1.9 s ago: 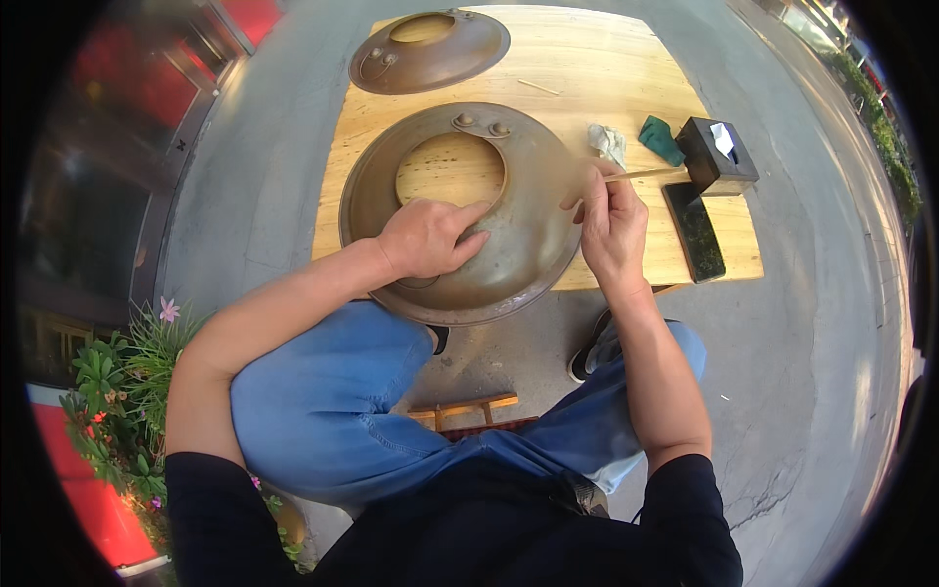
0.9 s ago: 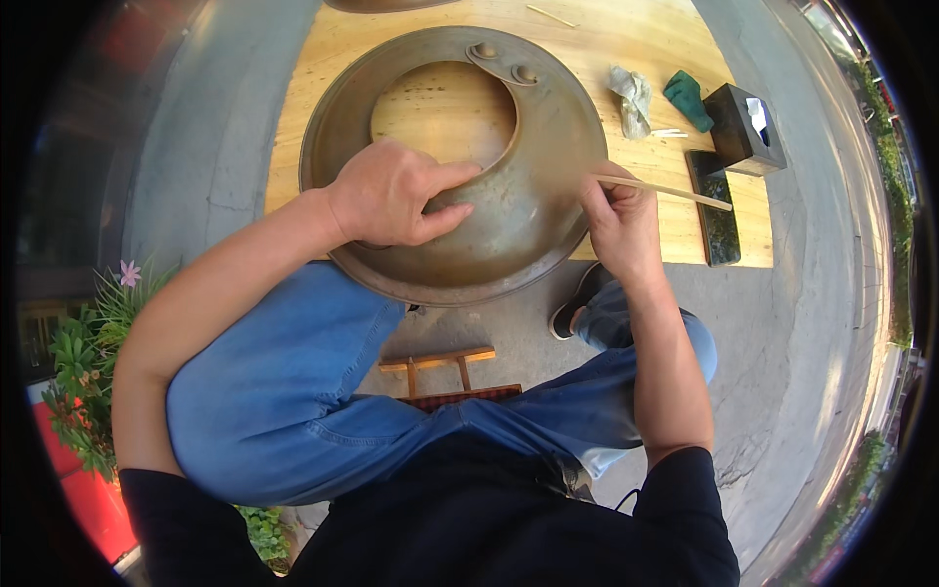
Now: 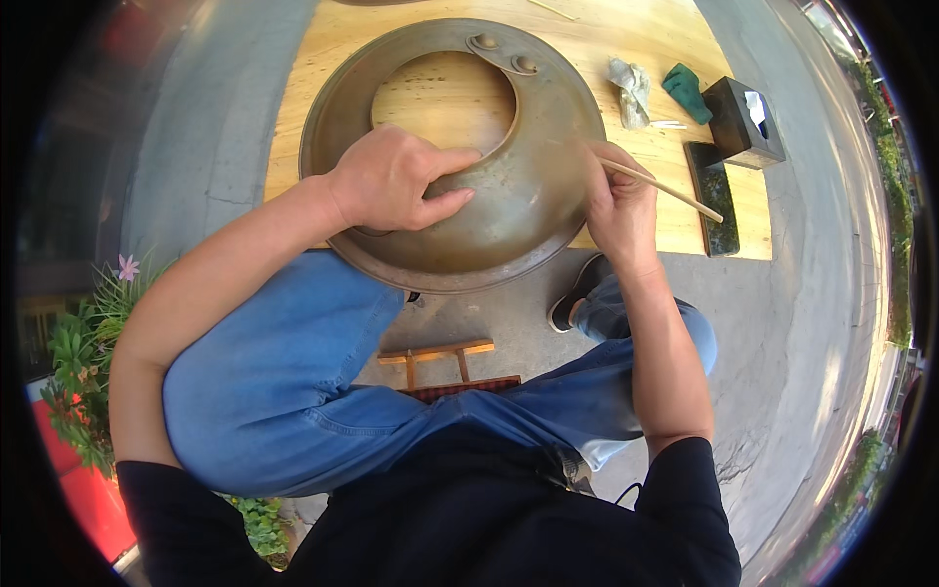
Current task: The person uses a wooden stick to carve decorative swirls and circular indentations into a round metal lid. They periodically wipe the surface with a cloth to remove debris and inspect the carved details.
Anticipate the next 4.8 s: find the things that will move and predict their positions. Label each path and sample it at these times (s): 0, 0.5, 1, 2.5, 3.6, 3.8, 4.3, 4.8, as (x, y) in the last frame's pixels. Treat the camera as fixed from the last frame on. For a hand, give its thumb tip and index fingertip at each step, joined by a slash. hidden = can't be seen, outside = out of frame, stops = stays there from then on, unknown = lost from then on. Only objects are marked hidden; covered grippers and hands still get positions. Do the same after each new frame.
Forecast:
thin wooden stick: (651, 182) (561, 240) (594, 195) (597, 188) (598, 184) (604, 172) (605, 187) (589, 181)
right hand: (568, 155)/(559, 155) (513, 195)/(505, 184) (531, 165)/(523, 152) (517, 159)/(513, 152) (515, 162)/(508, 156) (523, 152)/(515, 149) (524, 163)/(523, 156) (505, 177)/(503, 169)

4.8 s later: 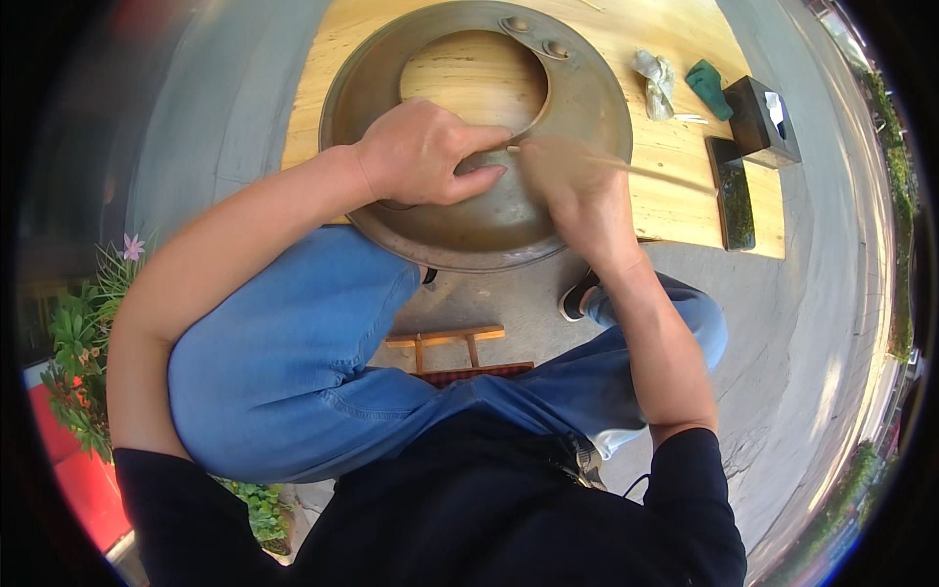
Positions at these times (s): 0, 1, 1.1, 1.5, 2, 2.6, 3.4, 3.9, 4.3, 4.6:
large round metal lid with central hole: (475, 138) (487, 134) (488, 133) (488, 129) (515, 133) (480, 133) stops
thin wooden stick: (616, 166) (635, 118) (642, 112) (634, 87) (511, 50) (515, 91) (523, 96) stops
crumpled grayish-white cloth: (654, 84) (654, 84) (654, 84) (654, 84) (654, 84) (610, 76) (514, 154) (578, 121) (563, 120) (547, 115)
left hand: (492, 170)/(500, 143) (477, 168)/(490, 138) (475, 166)/(488, 137) (476, 170)/(488, 136) (546, 93)/(543, 95) (490, 116)/(472, 124) (494, 123)/(464, 133) (501, 122)/(471, 134) (500, 123)/(468, 137) (494, 124)/(469, 134)
right hand: (532, 157)/(530, 150) (575, 105)/(564, 103) (581, 97)/(570, 96) (577, 106)/(569, 118) (542, 134)/(538, 139) (613, 65)/(603, 58) (522, 180)/(526, 170) (563, 162)/(562, 137) (567, 138)/(567, 115) (547, 149)/(544, 124)

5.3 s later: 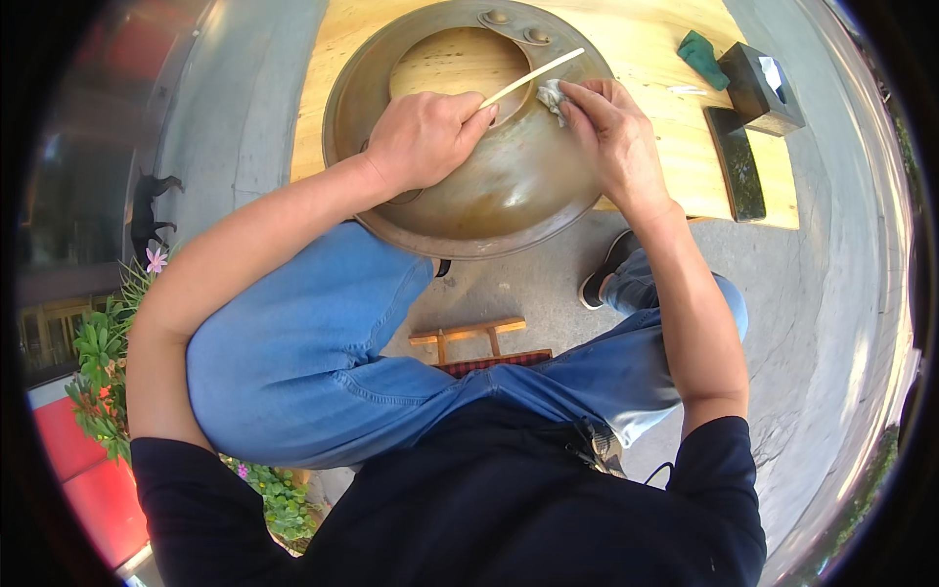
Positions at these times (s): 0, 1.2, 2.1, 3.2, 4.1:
crumpled grayish-white cloth: (553, 98) (524, 180) (526, 220) (483, 244) (472, 326)
right hand: (568, 108)/(564, 91) (541, 191)/(527, 150) (552, 223)/(546, 208) (509, 270)/(488, 249) (496, 312)/(483, 302)

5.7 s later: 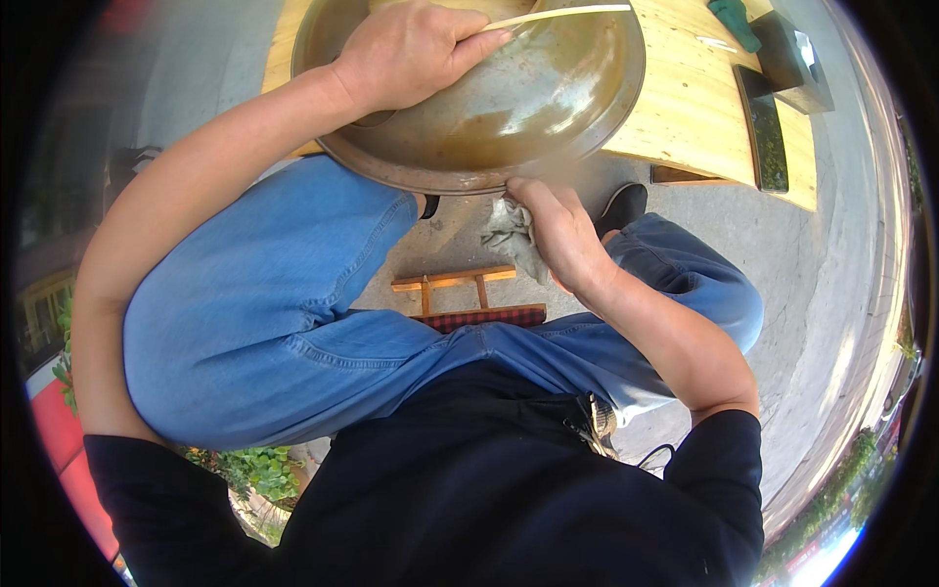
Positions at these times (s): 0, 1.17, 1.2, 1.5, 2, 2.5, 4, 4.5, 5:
large round metal lid with central hole: (468, 68) (466, 75) (465, 75) (467, 74) (463, 69) (462, 61) (468, 49) (475, 46) (457, 41)
thin wooden stick: (540, 16) (543, 19) (542, 19) (545, 17) (551, 17) (548, 17) outside (537, 1) (549, 14)
crumpled grayish-white cloth: (512, 235) (532, 216) (532, 216) (528, 240) (611, 97) (419, 181) (576, 28) (605, 12) (588, 37)
left hand: (498, 41)/(450, 50) (501, 43)/(454, 50) (501, 43)/(454, 49) (501, 42)/(454, 48) (505, 43)/(464, 50) (505, 42)/(466, 51) (501, 24)/(464, 47) (500, 29)/(462, 50) (510, 40)/(472, 54)
right hand: (514, 181)/(498, 186) (526, 163)/(509, 182) (527, 162)/(509, 179) (503, 210)/(510, 228) (624, 106)/(624, 87) (474, 223)/(448, 188) (589, 66)/(583, 36) (598, 66)/(582, 41) (608, 59)/(587, 36)

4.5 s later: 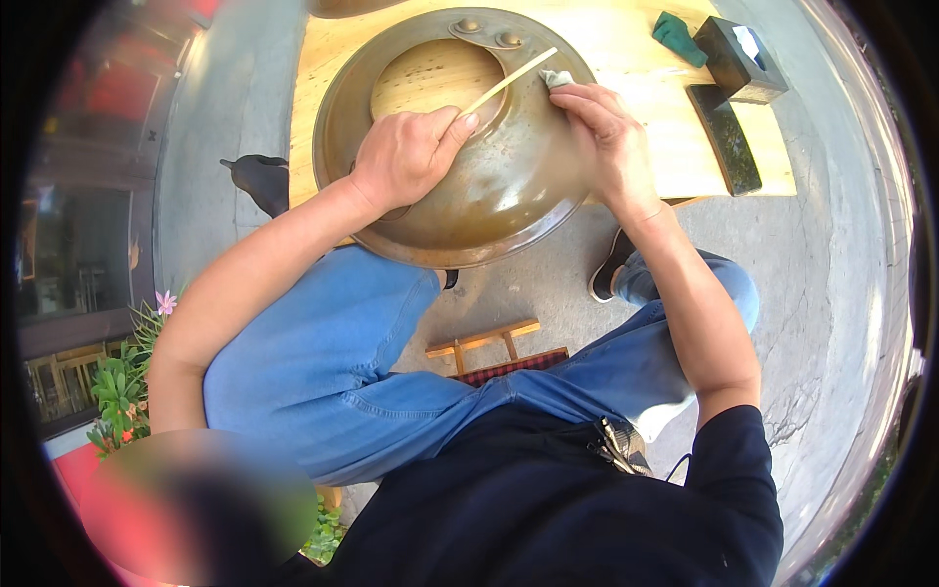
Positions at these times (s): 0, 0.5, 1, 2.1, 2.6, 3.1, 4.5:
large round metal lid with central hole: (458, 138) (443, 135) (437, 140) (444, 142) (452, 138) (458, 130) (463, 131)
thin wooden stick: (499, 87) (511, 96) (512, 101) (515, 97) (496, 104) (488, 113) (501, 75)
crumpled grayish-white cloth: (556, 81) (547, 108) (539, 131) (549, 74) (518, 96) (525, 114) (491, 137)
left hand: (474, 120)/(449, 142) (485, 127)/(457, 143) (492, 129)/(466, 145) (485, 128)/(460, 142) (474, 130)/(446, 147) (459, 137)/(428, 148) (477, 110)/(458, 129)
right hand: (561, 131)/(543, 114) (568, 123)/(546, 108) (554, 123)/(541, 105) (563, 94)/(560, 82) (543, 111)/(537, 97) (557, 113)/(552, 112) (522, 145)/(520, 138)

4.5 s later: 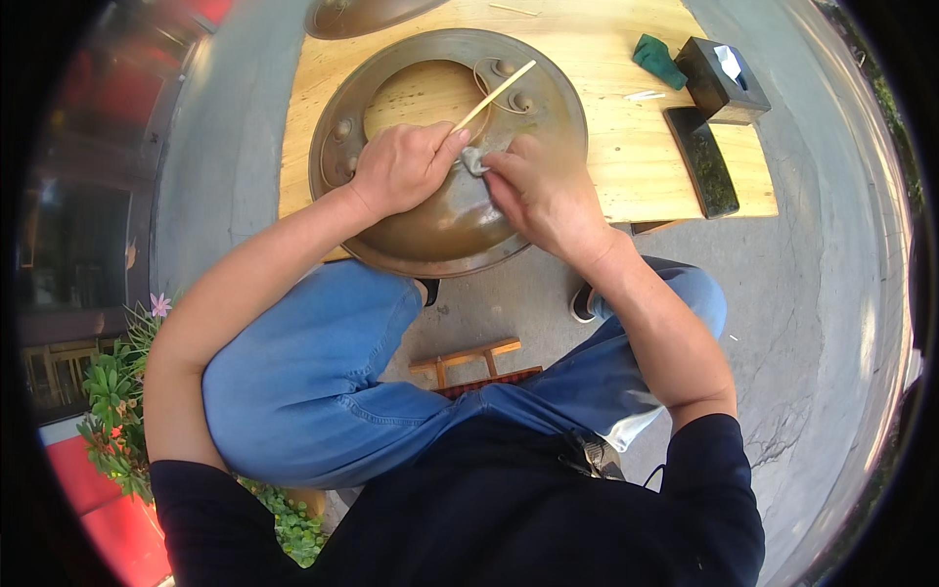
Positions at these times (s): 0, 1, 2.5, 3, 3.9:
thin wooden stick: (486, 101) (492, 109) (495, 119) (500, 115) (503, 111)
crumpled grayish-white cloth: (472, 161) (571, 131) (565, 161) (581, 184) hidden
right hand: (501, 169)/(500, 163) (571, 151)/(580, 144) (566, 179)/(575, 174) (573, 184)/(574, 183) (496, 263)/(495, 260)

